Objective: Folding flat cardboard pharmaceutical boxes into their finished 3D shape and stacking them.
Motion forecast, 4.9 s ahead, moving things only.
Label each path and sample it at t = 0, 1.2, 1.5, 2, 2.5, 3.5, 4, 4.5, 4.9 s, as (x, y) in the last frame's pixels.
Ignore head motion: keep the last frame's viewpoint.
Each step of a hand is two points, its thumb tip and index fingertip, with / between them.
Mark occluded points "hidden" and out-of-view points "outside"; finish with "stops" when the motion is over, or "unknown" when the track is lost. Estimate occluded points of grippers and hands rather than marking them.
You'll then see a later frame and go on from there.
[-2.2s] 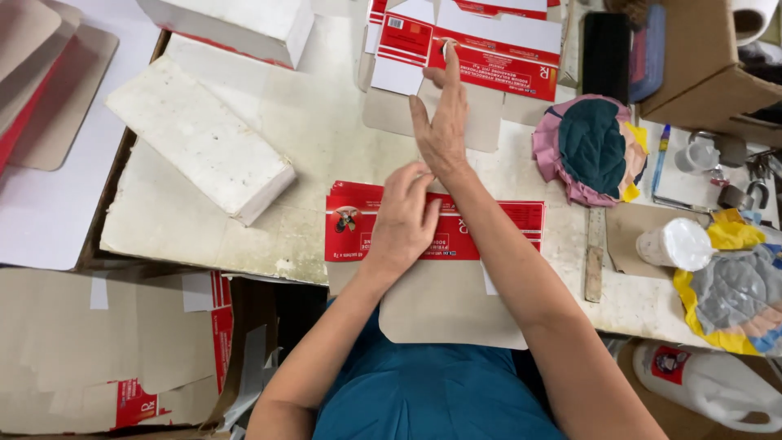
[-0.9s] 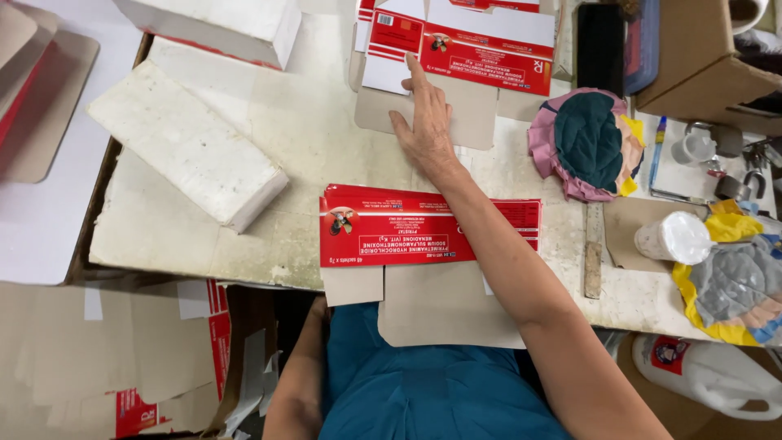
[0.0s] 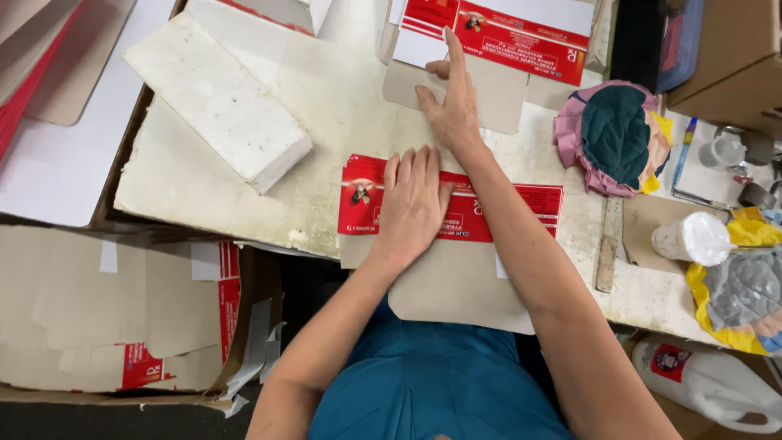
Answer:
red and white carton blank: (489, 43) (490, 45) (482, 140) (447, 187) (577, 228) (480, 237) (447, 229) (451, 233) (467, 238)
left hand: (449, 183)/(441, 149) (452, 191)/(445, 169) (447, 199)/(439, 181) (421, 211)/(416, 187) (406, 166)/(386, 114) (407, 184)/(426, 166) (380, 180)/(334, 116) (378, 185)/(374, 144) (439, 240)/(394, 177)
right hand: (421, 91)/(451, 34) (439, 42)/outside (422, 148)/(366, 94) (558, 152)/(628, 86) (733, 222)/outside (563, 226)/(604, 150) (513, 216)/(574, 174) (509, 213)/(575, 164) (528, 215)/(597, 167)

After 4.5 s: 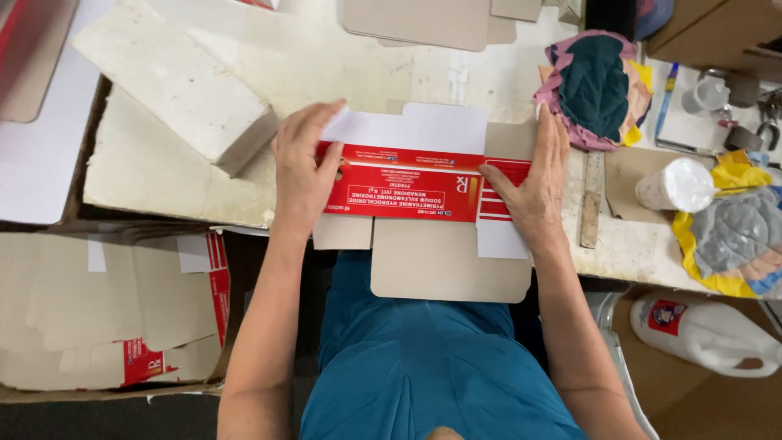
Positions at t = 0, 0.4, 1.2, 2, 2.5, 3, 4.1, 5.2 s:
red and white carton blank: (425, 196) (442, 199) (441, 203) (433, 203) (437, 202) (449, 226) (456, 220) (433, 214)
left hand: (345, 151)/(337, 108) (414, 204)/(360, 141) (406, 206)/(351, 149) (403, 208)/(351, 174) (405, 208)/(353, 165) (437, 148)/(448, 117) (474, 189)/(455, 186) (453, 224)/(446, 164)
right hand: (484, 171)/(544, 112) (502, 170)/(567, 113) (586, 162)/(585, 137) (435, 155)/(411, 131) (469, 172)/(453, 142) (508, 199)/(577, 124) (565, 130)/(590, 77) (540, 186)/(575, 121)

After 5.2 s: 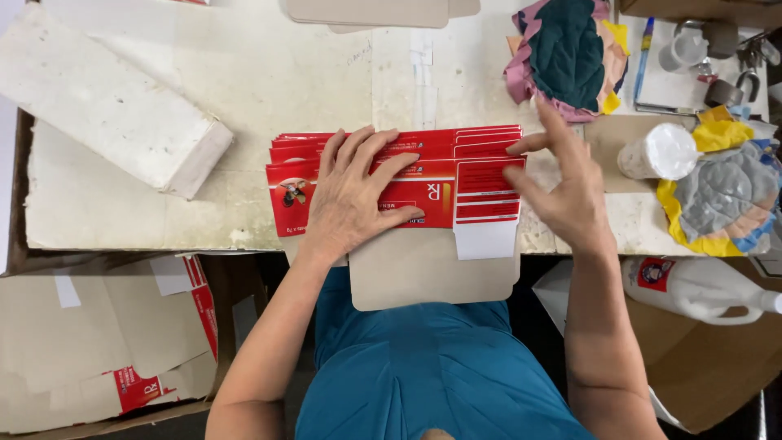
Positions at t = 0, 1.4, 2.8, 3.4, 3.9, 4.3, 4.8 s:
stack of folded red cartons: (409, 183) (432, 150) (385, 120) (381, 117) (400, 178) (386, 174) (384, 183)
red and white carton blank: (403, 210) (422, 197) (385, 187) (383, 167) (400, 178) (386, 174) (384, 183)
left hand: (425, 219)/(411, 155) (351, 234)/(347, 95) (294, 227)/(193, 134) (306, 201)/(208, 105) (267, 122)/(220, 48) (408, 130)/(371, 102) (413, 128)/(374, 116)
right hand: (513, 170)/(544, 98) (508, 194)/(546, 12) (493, 155)/outside (490, 162)/outside (482, 156)/outside (423, 154)/(419, 27) (495, 150)/(563, 92)

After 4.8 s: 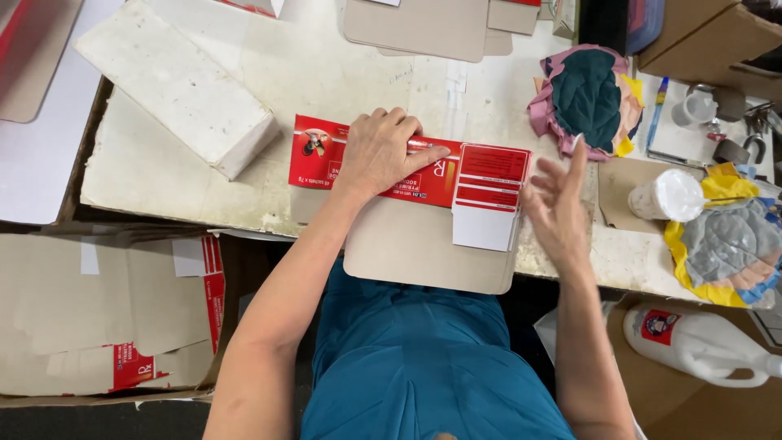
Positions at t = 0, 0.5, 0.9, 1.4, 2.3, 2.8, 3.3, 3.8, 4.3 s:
red and white carton blank: (428, 22) (428, 22) (428, 22) (461, 64) (532, 152) (477, 176) (408, 184) (403, 189) (432, 190)
left hand: (446, 155)/(412, 143) (448, 160)/(411, 139) (447, 159)/(410, 142) (445, 162)/(407, 142) (381, 113)/(377, 85) (371, 106)/(383, 85) (309, 101)/(345, 109) (331, 141)/(311, 93) (399, 194)/(338, 130)
right hand: (519, 184)/(584, 139) (478, 124)/(543, 42) (394, 17)/outside unknown

